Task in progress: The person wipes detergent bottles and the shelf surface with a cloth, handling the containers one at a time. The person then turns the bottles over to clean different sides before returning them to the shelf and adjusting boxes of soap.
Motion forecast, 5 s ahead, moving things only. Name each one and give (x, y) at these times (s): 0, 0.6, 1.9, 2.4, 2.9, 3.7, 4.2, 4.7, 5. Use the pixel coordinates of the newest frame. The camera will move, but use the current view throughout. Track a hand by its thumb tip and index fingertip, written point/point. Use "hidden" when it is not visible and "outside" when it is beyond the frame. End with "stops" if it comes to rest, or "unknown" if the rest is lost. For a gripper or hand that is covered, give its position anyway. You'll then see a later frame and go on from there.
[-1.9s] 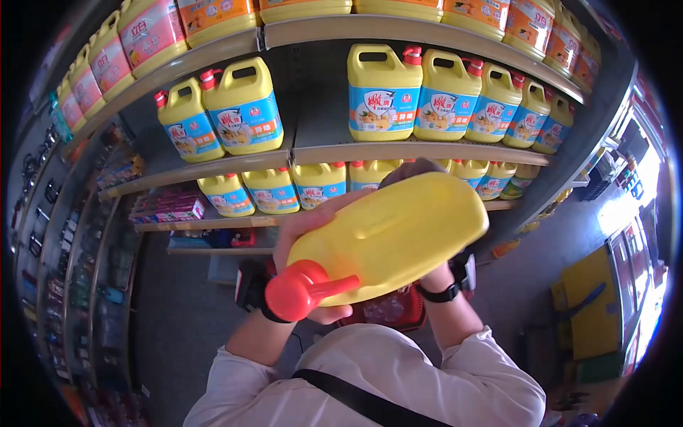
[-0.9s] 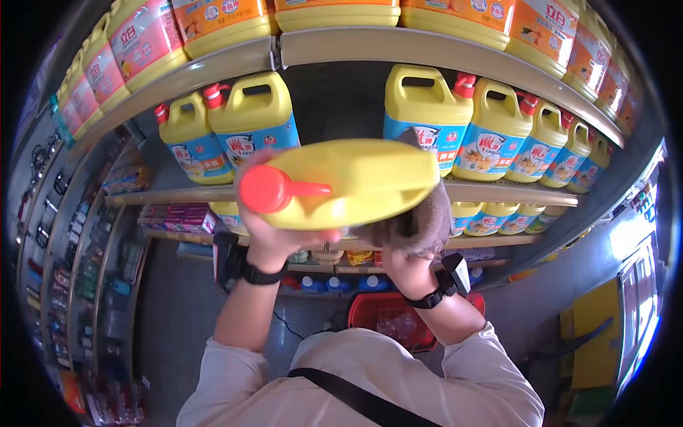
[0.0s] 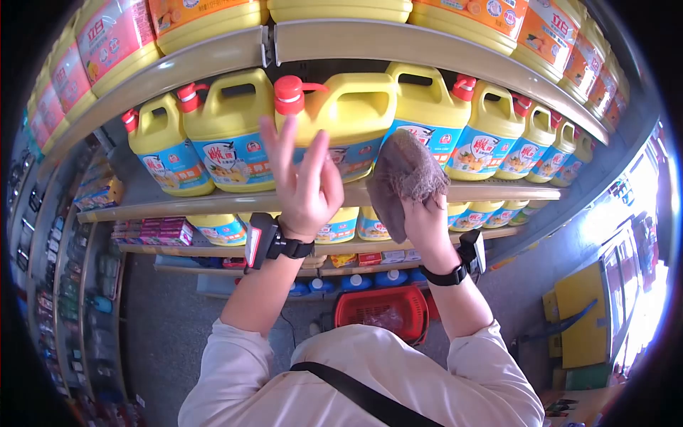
yellow detergent jug with red pump: (427, 112) (427, 112) (450, 166) (447, 252) (473, 250) (449, 144) (441, 130) (430, 136) (437, 139)
brownish-gray cleaning cloth: (406, 179) (450, 246) (483, 265) (472, 268) (468, 243) (459, 204) (459, 214) (467, 242) (472, 244)
left hand: (323, 147)/(317, 115) (381, 69)/(364, 52) (458, 180)/(470, 148) (484, 300)/(484, 285) (462, 294)/(468, 201) (452, 178)/(425, 121) (450, 135)/(473, 104) (482, 89)/(464, 68) (489, 93)/(462, 80)
right hand: (397, 188)/(402, 156) (455, 246)/(461, 227) (492, 264)/(493, 246) (439, 255)/(434, 225) unknown

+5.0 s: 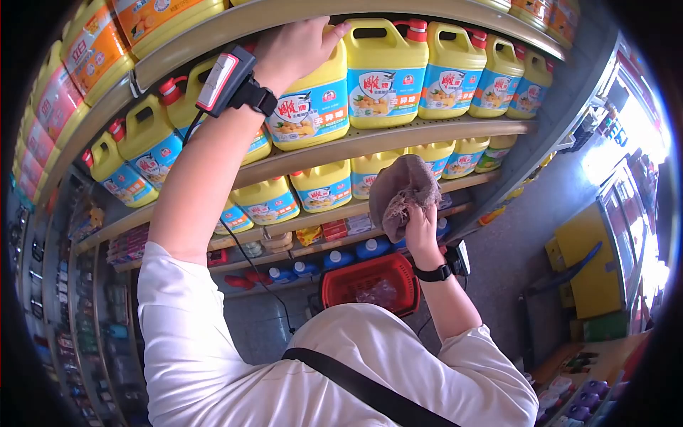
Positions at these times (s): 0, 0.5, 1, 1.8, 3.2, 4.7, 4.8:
yellow detergent jug with red pump: (384, 75) (396, 77) (439, 102) (445, 278) (398, 84) (406, 75) (397, 76)
brownish-gray cleaning cloth: (403, 194) (422, 202) (439, 222) (390, 339) (436, 131) (461, 186) (464, 190)
left hand: (347, 28)/(319, 29) (386, 39)/(378, 11) (437, 112)/(443, 84) (394, 330)/(373, 255) (421, 116)/(365, 82) (429, 56)/(429, 20) (426, 40)/(413, 12)
right hand: (406, 199)/(405, 183) (427, 204)/(427, 186) (443, 226)/(443, 208) (427, 271)/(404, 265) (428, 129)/(426, 112) (462, 179)/(455, 166) (465, 184)/(459, 170)

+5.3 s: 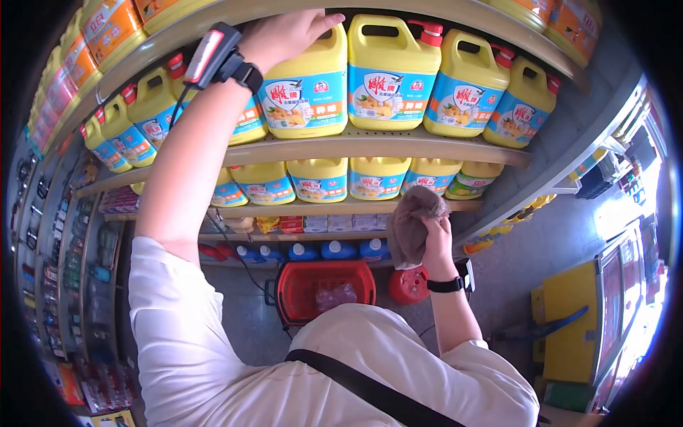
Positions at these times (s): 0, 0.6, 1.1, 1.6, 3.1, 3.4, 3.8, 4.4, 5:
yellow detergent jug with red pump: (233, 107) (227, 100) (228, 100) (221, 98) stops
yellow detergent jug with red pump: (388, 77) (388, 77) (388, 77) (388, 77) (388, 77) (386, 78) (394, 108) (410, 235) (403, 274)
brownish-gray cleaning cloth: (416, 224) (406, 266) (407, 312) hidden (559, 187) stops
left hand: (336, 23)/(317, 17) (220, 42)/(218, 33) (227, 32)/(222, 25) (299, 329)/(297, 319) (314, 349)/(312, 347) (267, 280)/(268, 274) (278, 236)/(290, 224) (364, 263)/(391, 244) (401, 291)/(396, 279)
right hand: (422, 216)/(422, 202) (428, 249)/(413, 241) (432, 304)/(421, 295) (457, 373)/(448, 367) (461, 113)/(455, 82) (352, 37)/(357, 5) (390, 85)/(402, 85) (493, 203)/(470, 176) (444, 295)/(433, 260)

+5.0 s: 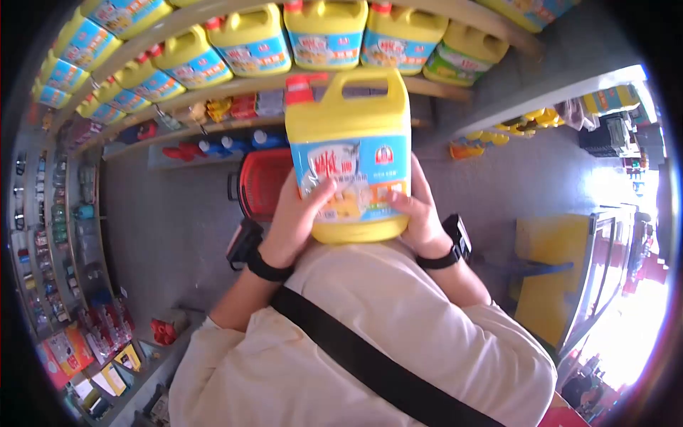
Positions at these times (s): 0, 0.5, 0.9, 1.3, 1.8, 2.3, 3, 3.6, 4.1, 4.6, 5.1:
yellow detergent jug with red pump: (350, 160) (310, 178) (343, 172) (342, 175) (342, 177) (341, 176) (343, 180) (349, 178) stops
left hand: (331, 180)/(330, 163) (301, 165)/(351, 173) (315, 200)/(298, 145) (333, 218)/(295, 149) (329, 218)/(301, 156) unknown
right hand: (391, 194)/(387, 141) (368, 249)/(365, 154) (363, 208)/(361, 128) (355, 219)/(360, 131) (360, 224)/(362, 135) (363, 216)/(363, 139) (360, 227)/(364, 138) (367, 232)/(367, 137) unknown

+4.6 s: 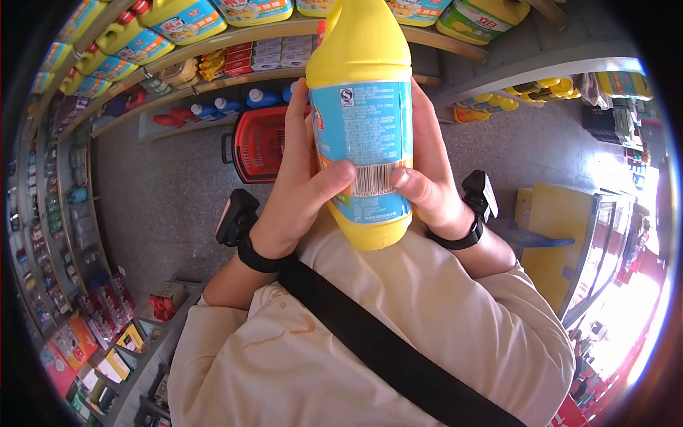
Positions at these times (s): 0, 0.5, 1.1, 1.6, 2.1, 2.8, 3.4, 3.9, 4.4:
yellow detergent jug with red pump: (362, 124) (363, 119) (369, 114) (367, 115) (365, 115) (368, 116) (368, 110) (428, 106) (413, 118)
right hand: (397, 181)/(393, 72) (401, 174)/(391, 71) (408, 163)/(397, 68) unknown

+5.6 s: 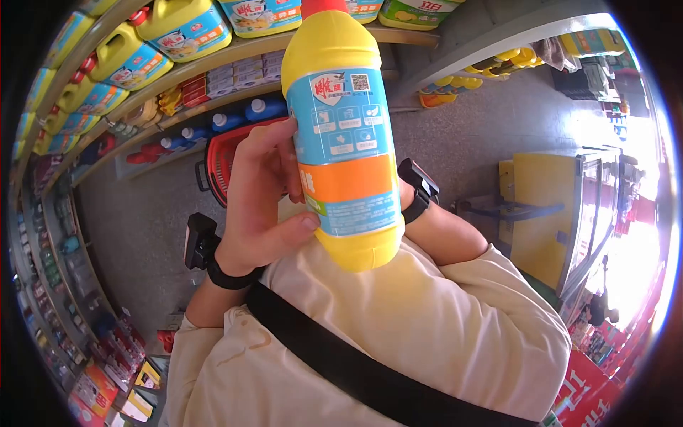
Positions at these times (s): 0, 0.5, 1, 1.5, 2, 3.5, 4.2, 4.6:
yellow detergent jug with red pump: (344, 139) (301, 62) hidden hidden hidden hidden hidden hidden
left hand: (316, 224)/(288, 115) (291, 169)/(247, 83) unknown
right hand: (377, 111)/(305, 114) (341, 101)/(370, 37) unknown

